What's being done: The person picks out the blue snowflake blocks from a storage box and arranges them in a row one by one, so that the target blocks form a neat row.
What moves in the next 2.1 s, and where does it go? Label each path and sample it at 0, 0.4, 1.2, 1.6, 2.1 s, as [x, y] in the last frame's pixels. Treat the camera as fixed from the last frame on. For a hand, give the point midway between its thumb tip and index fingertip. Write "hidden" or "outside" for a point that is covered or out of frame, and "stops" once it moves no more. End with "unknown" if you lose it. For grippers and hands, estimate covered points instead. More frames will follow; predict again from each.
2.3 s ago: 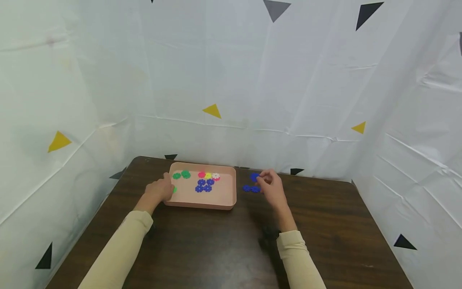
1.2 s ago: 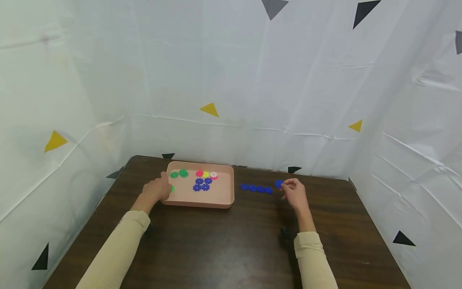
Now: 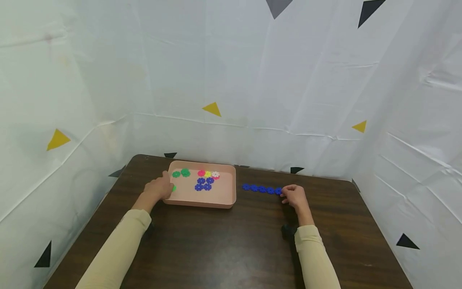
right hand: [282, 188] [282, 187] [273, 179] [261, 175] [233, 172]

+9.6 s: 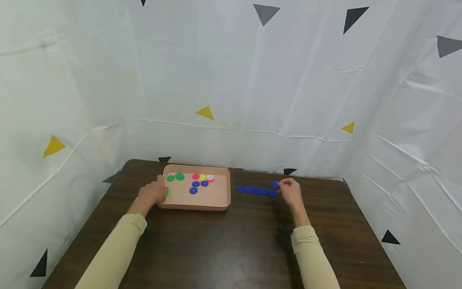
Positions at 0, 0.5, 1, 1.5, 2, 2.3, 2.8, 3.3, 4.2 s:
blue snowflake block: [276, 185] [282, 190] [281, 194] stops
right hand: [279, 181] [284, 186] [284, 190] [283, 189] [283, 189] [284, 188] [279, 186] [266, 179] [229, 174]

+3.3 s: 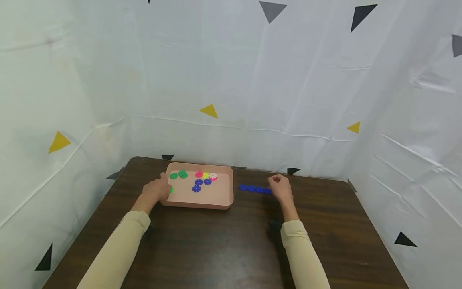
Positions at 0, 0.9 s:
right hand: [269, 178] [232, 173]

